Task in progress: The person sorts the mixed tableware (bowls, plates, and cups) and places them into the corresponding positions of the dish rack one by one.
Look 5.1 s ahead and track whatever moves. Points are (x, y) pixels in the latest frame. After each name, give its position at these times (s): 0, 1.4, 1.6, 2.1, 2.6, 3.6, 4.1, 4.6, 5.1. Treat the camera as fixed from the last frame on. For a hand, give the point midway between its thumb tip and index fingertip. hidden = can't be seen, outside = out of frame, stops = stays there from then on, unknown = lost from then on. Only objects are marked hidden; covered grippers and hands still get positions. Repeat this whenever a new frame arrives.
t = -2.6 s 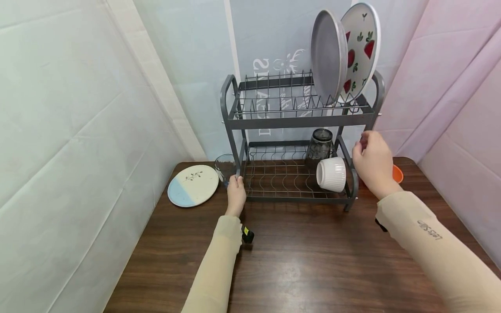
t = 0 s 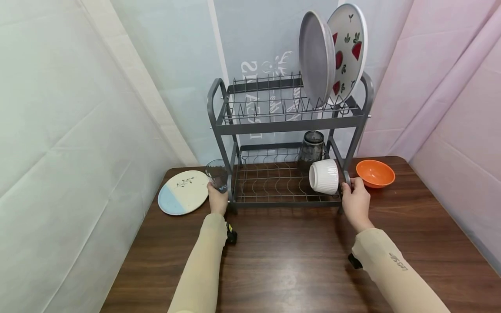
blue drinking glass: (218, 175) (202, 189) (200, 193) (211, 195) (234, 186) (256, 176) (262, 170) (267, 162) (275, 157)
left hand: (222, 184) (210, 196) (209, 199) (220, 201) (239, 192) (252, 185) (257, 177) (261, 172) (267, 160)
right hand: (352, 182) (353, 182) (353, 182) (353, 182) (353, 181) (356, 153) (355, 149) stops

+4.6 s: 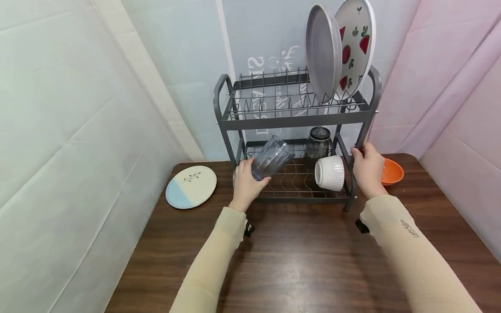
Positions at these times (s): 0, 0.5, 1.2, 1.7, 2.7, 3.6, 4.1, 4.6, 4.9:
blue drinking glass: (272, 158) (280, 153) (282, 150) stops
left hand: (266, 168) (272, 157) (277, 145) (283, 141) (289, 138) stops

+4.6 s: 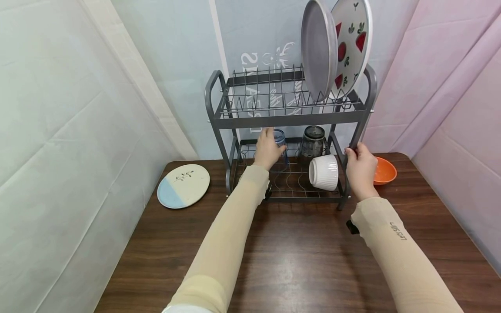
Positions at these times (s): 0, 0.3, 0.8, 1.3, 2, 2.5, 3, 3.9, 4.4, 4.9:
left hand: (284, 135) (283, 136) (278, 138) (265, 148) (235, 158) (228, 151) (232, 146) (229, 148) stops
right hand: (355, 147) (355, 147) (355, 146) (355, 146) (364, 161) (391, 173) (399, 183) (391, 181) (389, 181) unknown

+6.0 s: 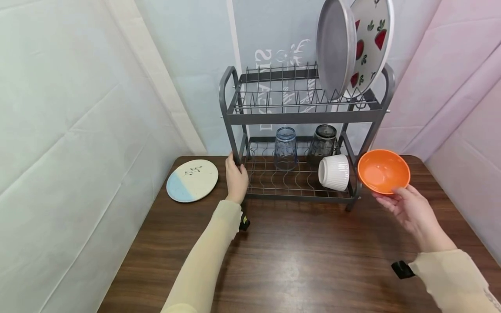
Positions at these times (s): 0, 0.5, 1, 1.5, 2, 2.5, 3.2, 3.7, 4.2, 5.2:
orange bowl: (384, 172) (353, 174) (319, 183) (316, 186) (298, 177) (294, 173) (296, 174) (300, 173) stops
left hand: (240, 157) (252, 167) (296, 179) (302, 184) (290, 177) (291, 173) (299, 171) (304, 170) (306, 171) (289, 169)
right hand: (397, 181) (367, 183) (335, 191) (331, 195) (354, 187) (368, 176) (364, 177) stops

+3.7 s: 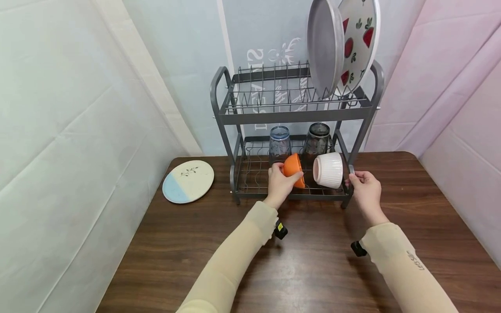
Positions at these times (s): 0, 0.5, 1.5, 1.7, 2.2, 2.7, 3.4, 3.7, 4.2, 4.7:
left hand: (298, 169) (300, 169) (283, 168) (279, 173) (255, 192) (218, 203) (186, 201) (177, 202) (176, 203) (168, 203)
right hand: (357, 174) (358, 174) (357, 174) (357, 174) (358, 174) (358, 176) (358, 177) (357, 176) (359, 175) (363, 147)

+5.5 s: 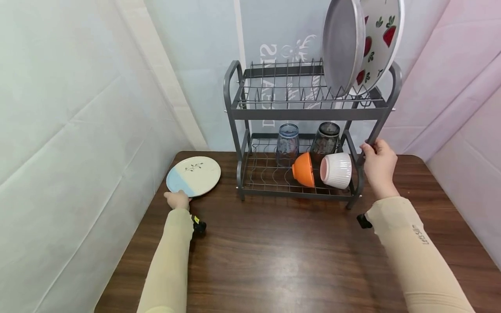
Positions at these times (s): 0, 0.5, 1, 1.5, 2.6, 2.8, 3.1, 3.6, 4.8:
cream and light blue plate: (193, 177) (197, 173) (198, 174) (196, 173) (209, 183) (214, 182) (223, 183) (241, 181) (289, 182)
left hand: (174, 192) (182, 187) (185, 191) (184, 191) (187, 203) (189, 202) (197, 200) (212, 196) (257, 193)
right hand: (372, 142) (372, 142) (372, 142) (372, 142) (373, 142) (372, 142) (376, 143) (364, 159) (318, 191)

